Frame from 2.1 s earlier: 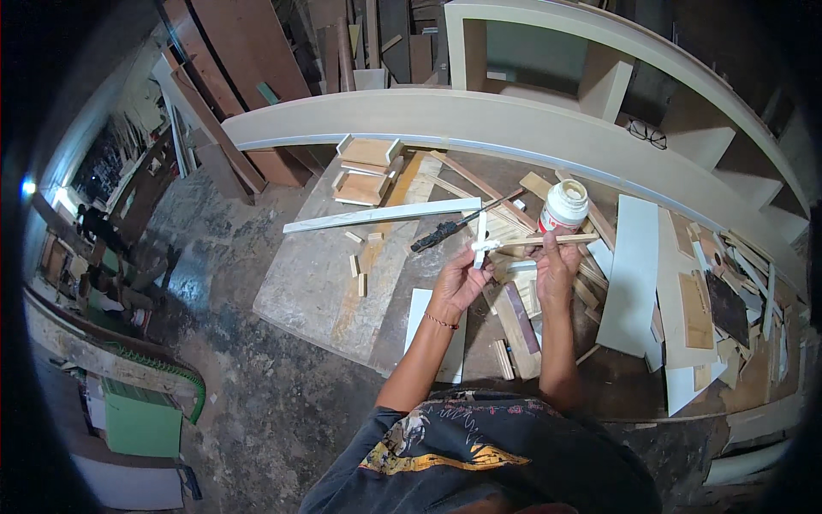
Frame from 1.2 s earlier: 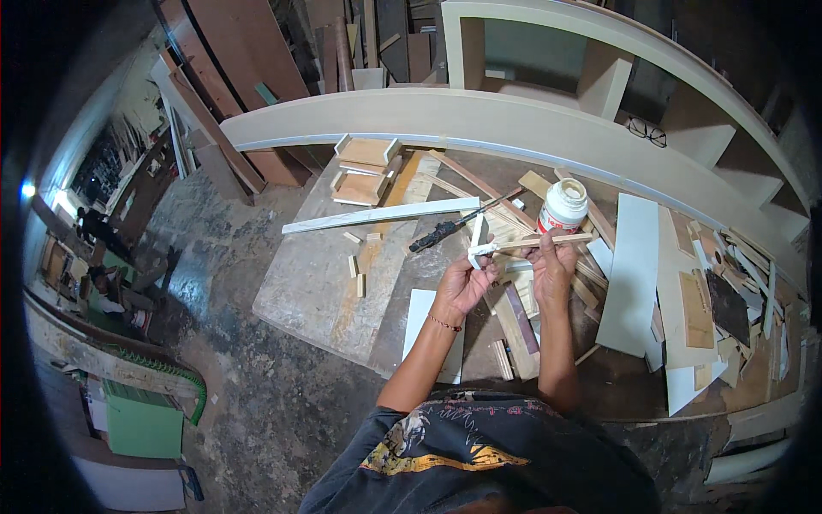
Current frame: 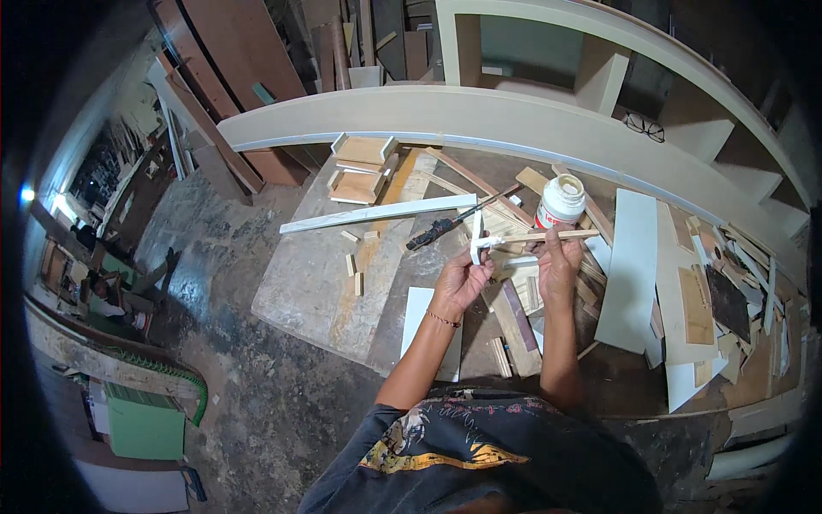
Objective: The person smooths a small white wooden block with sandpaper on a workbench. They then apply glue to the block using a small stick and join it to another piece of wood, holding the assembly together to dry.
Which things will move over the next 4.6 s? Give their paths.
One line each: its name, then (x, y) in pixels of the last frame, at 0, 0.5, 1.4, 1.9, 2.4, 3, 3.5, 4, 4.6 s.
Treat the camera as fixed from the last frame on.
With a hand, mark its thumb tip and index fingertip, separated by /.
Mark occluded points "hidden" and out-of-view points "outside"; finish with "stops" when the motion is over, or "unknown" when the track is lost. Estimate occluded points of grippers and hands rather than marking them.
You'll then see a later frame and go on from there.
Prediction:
small white wooden block: (477, 238) (473, 234) (485, 244) (478, 242) (489, 250) (484, 243) (487, 250) (490, 252) (481, 244)
left hand: (474, 246)/(485, 235) (471, 240)/(477, 232) (478, 246)/(489, 238) (478, 257)/(488, 241) (485, 259)/(499, 246) (478, 247)/(486, 239) (480, 249)/(492, 240) (483, 253)/(494, 241) (477, 248)/(487, 234)

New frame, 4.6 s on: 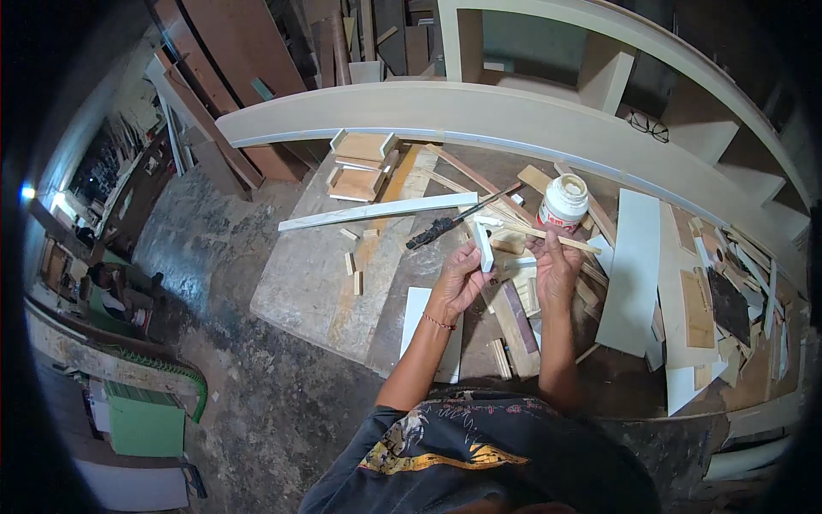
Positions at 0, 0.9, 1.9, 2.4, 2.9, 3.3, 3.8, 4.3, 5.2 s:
small white wooden block: (482, 245) (462, 242) (445, 231) (441, 234) (463, 240) (473, 246) (479, 249) (479, 245) (492, 254)
thin wooden glue stick: (537, 233) (523, 250) (528, 258) (515, 266) (540, 246) (526, 252) (527, 251) (537, 256) (557, 241)
left hand: (478, 250)/(488, 235) (473, 245)/(460, 235) (452, 240)/(437, 232) (451, 239)/(436, 231) (465, 244)/(458, 226) (468, 245)/(481, 238) (476, 244)/(486, 238) (471, 240)/(486, 240) (486, 251)/(501, 242)
right hand: (553, 233)/(549, 226) (526, 246)/(520, 233) (527, 255)/(520, 244) (515, 261)/(508, 249) (554, 245)/(544, 243) (534, 240)/(521, 241) (532, 240)/(526, 246) (540, 244)/(538, 246) (562, 228)/(555, 232)

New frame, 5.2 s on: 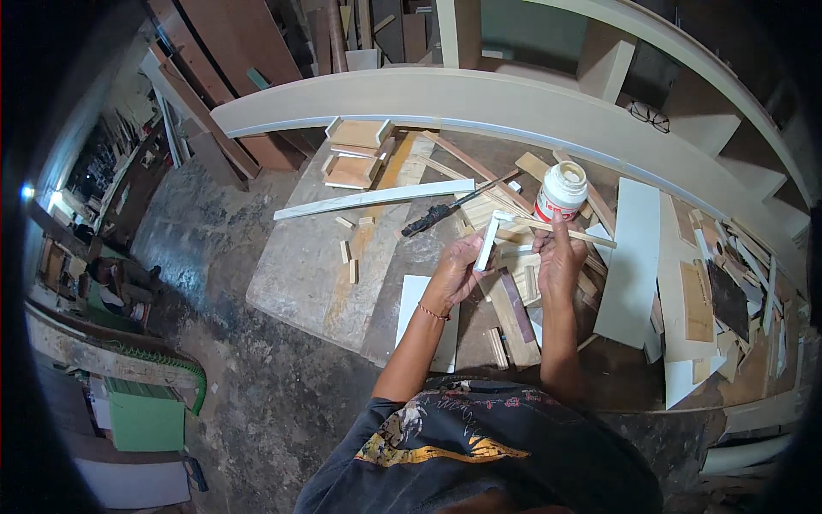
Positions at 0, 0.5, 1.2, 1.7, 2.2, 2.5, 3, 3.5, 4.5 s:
small white wooden block: (488, 242) (477, 237) (472, 236) (466, 228) (465, 224) (470, 233) (468, 230) (471, 234) (472, 238)
thin wooden glue stick: (555, 229) (547, 233) (535, 250) (523, 263) (525, 267) (540, 236) (535, 240) (535, 239) (534, 253)
left hand: (482, 238)/(497, 229) (474, 239)/(492, 227) (469, 236)/(482, 227) (462, 234)/(475, 226) (458, 231)/(474, 217) (463, 233)/(478, 225) (459, 229)/(471, 230) (462, 236)/(477, 224) (470, 246)/(480, 229)
right hand: (560, 215)/(552, 220) (544, 224)/(540, 223) (522, 245)/(522, 240) (507, 270)/(508, 262) (511, 271)/(507, 262) (529, 228)/(527, 221) (526, 231)/(522, 227) (528, 232)/(523, 229) (526, 242)/(517, 241)

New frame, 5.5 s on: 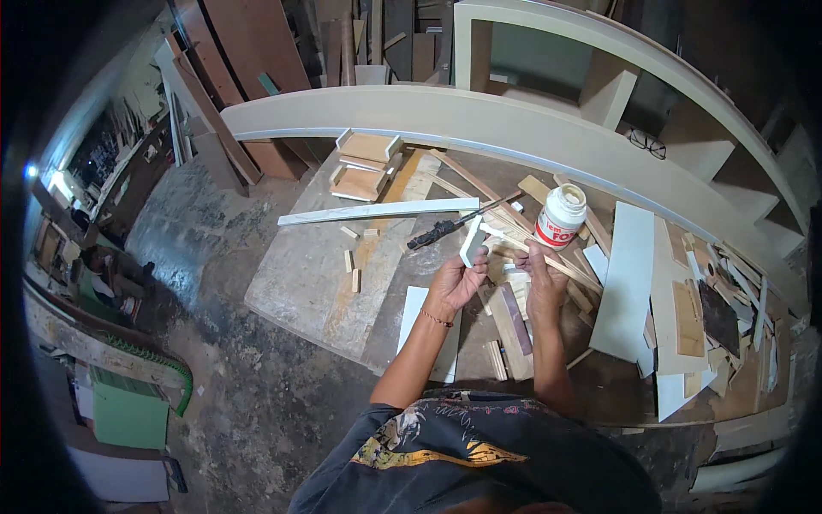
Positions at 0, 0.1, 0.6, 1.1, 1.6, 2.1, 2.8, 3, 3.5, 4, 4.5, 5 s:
thin wooden glue stick: (539, 257) (539, 258) (538, 256) (542, 262) (537, 263) (540, 256) (542, 259) (541, 260) (529, 263) (542, 251) (535, 258) (535, 274)
right hand: (537, 247)/(527, 242) (534, 249)/(525, 244) (536, 251)/(528, 245) (533, 254)/(527, 247) (523, 258)/(519, 249) (526, 249)/(524, 241) (530, 254)/(527, 248) (529, 253)/(525, 255) (519, 253)/(516, 261) (532, 242)/(530, 246) (533, 247)/(521, 237) (518, 257)/(515, 240)

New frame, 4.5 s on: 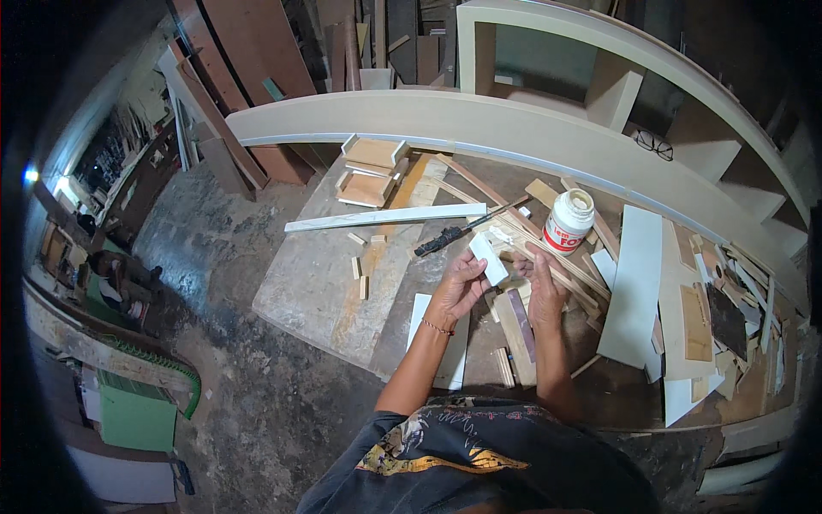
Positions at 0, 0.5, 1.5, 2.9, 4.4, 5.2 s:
small white wooden block: (488, 258) (481, 252) (478, 247) (473, 248) (466, 248) (471, 251)
thin wooden glue stick: (543, 266) (543, 282) (499, 298) (497, 297) (495, 308) (491, 310)
left hand: (487, 258)/(490, 243) (482, 256)/(477, 246) (476, 260)/(478, 255) (470, 257)/(468, 258) (462, 257)/(454, 260) (466, 265)/(465, 256)
right hand: (541, 255)/(528, 245) (526, 265)/(523, 249) (491, 288)/(490, 272) (491, 287)/(490, 267) (489, 298)/(486, 279) (485, 301)/(480, 282)

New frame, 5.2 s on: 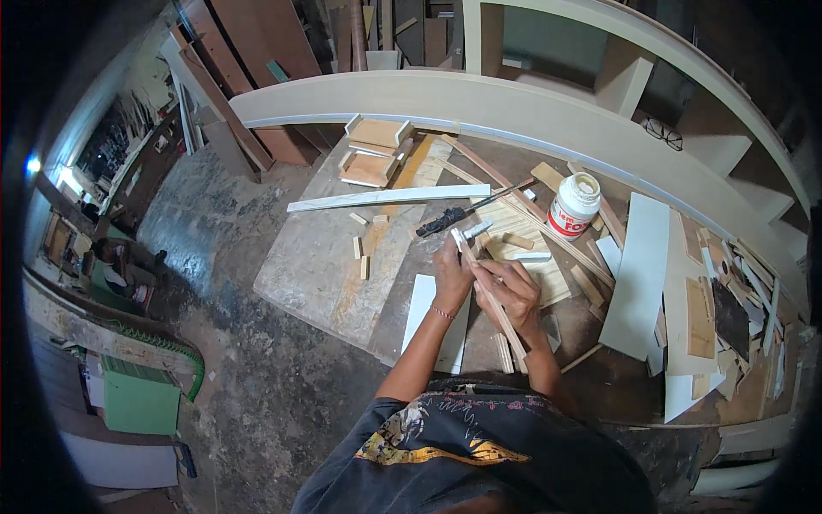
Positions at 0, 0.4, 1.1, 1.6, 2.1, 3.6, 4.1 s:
small white wooden block: (473, 233) (475, 232) (472, 233) (470, 233) (462, 243) stops
thin wooden glue stick: (491, 293) (498, 282) (499, 288) (527, 280) (520, 260) (519, 271) (514, 279)
right hand: (485, 283)/(480, 264) (493, 278)/(489, 257) (493, 281)/(488, 261) (511, 270)/(511, 248) (508, 250)/(507, 238) (501, 268)/(498, 255) (497, 274)/(494, 262)

